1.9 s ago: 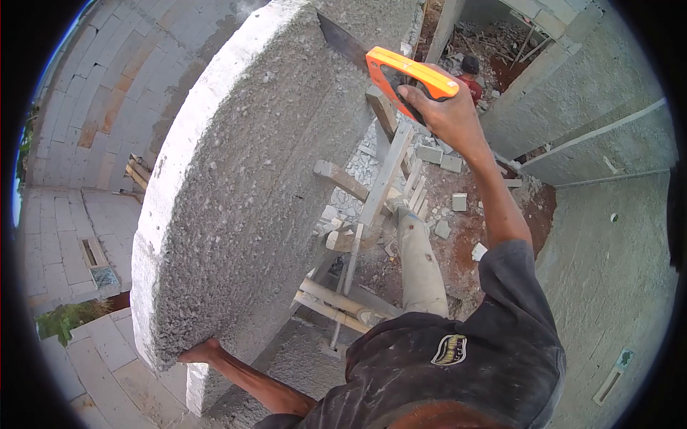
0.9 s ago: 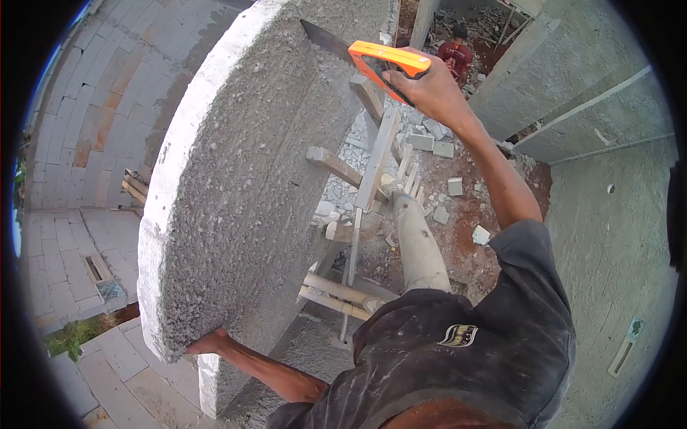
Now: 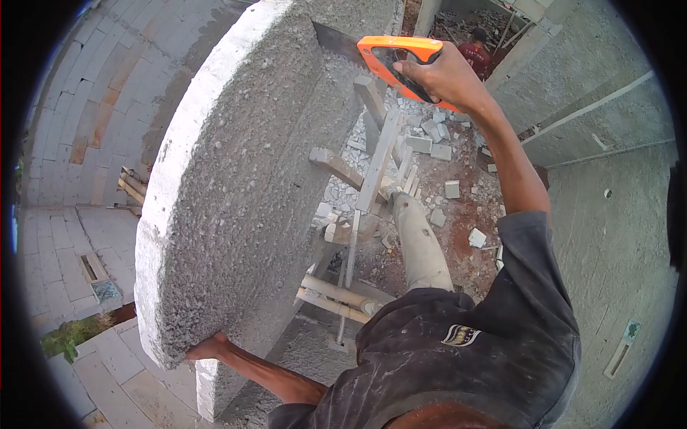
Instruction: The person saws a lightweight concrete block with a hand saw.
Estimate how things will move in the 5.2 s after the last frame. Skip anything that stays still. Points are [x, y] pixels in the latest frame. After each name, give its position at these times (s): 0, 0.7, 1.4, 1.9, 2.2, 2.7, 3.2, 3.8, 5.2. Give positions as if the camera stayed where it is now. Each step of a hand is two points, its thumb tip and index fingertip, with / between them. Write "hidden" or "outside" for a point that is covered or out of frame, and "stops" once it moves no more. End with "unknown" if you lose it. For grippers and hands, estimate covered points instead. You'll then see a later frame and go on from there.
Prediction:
hand saw with orange handle: [361, 51] [411, 113] [392, 95] [381, 91] [419, 127] [417, 126] [407, 114] [423, 122] [274, 419]
right hand: [403, 74]/[406, 71] [455, 153]/[455, 136] [438, 127]/[436, 108] [423, 117]/[422, 99] [461, 166]/[458, 150] [457, 163]/[456, 145] [446, 140]/[449, 126] [469, 154]/[470, 140] [345, 412]/[308, 413]

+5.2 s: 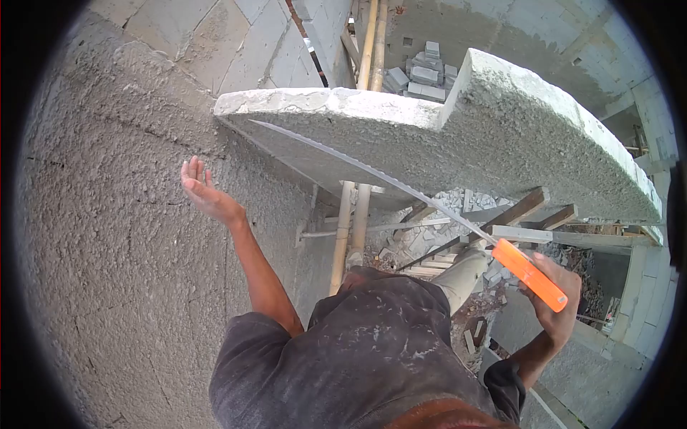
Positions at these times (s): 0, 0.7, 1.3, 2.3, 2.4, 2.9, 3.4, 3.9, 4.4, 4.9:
hand saw with orange handle: [462, 221] [311, 98] [325, 100] [325, 100] [325, 100] [325, 100] [325, 100] [325, 100] [324, 101] [356, 172]
left hand: [185, 183]/[188, 163] [92, 250]/[81, 253] [92, 248]/[82, 252] [116, 243]/[103, 219] [201, 156]/[181, 122] [480, 109]/[460, 64] [482, 114]/[463, 67] [482, 118]/[462, 70] [264, 121]/[250, 95] [290, 190]/[287, 158]
right hand: [522, 287]/[534, 258] [378, 118]/[342, 107] [418, 262]/[440, 248] [339, 357]/[342, 356] [337, 351]/[345, 350] [551, 242]/[603, 248] [591, 130]/[626, 135] [549, 137]/[586, 142] [393, 129]/[383, 110] [360, 245]/[362, 238]

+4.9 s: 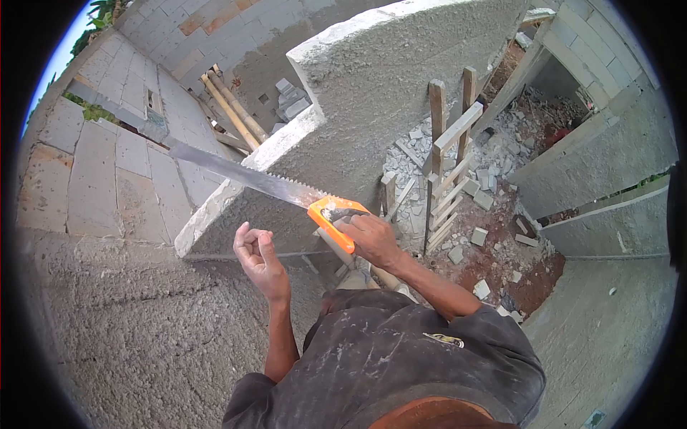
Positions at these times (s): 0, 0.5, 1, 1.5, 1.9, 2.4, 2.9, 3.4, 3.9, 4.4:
hand saw with orange handle: [298, 195] [364, 194] [364, 192] [353, 139] [367, 136] [363, 126] [364, 127] [367, 125] stops
left hand: [263, 237]/[245, 223] [365, 209]/[373, 199] [361, 212]/[368, 203] [348, 142]/[351, 142] [360, 155]/[359, 146] [358, 140]/[357, 133] [358, 141]/[358, 134] [362, 140]/[361, 133] [364, 135]/[365, 130] [288, 134]/[262, 110]
right hand: [348, 235]/[343, 228] [380, 278]/[377, 250] [402, 233]/[409, 216] [381, 171]/[376, 164] [397, 167]/[388, 172] [383, 156]/[381, 163] [379, 152]/[373, 154] [385, 155]/[381, 156] [390, 149]/[387, 151] [385, 148]/[380, 148]

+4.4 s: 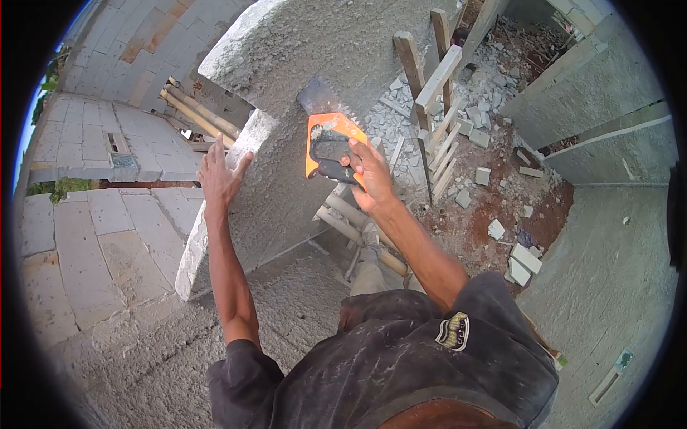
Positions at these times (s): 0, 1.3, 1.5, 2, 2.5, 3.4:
hand saw with orange handle: [326, 109] [335, 95] [362, 133] [375, 146] [373, 144] [357, 132]
left hand: [241, 150]/[204, 134] [259, 168]/[231, 141] [261, 165]/[232, 137] [259, 169]/[232, 140] stops
right hand: [352, 140]/[347, 139] [370, 124]/[364, 115] [406, 177]/[397, 162] [422, 191]/[413, 176] [421, 191]/[410, 175] [398, 178]/[389, 161]

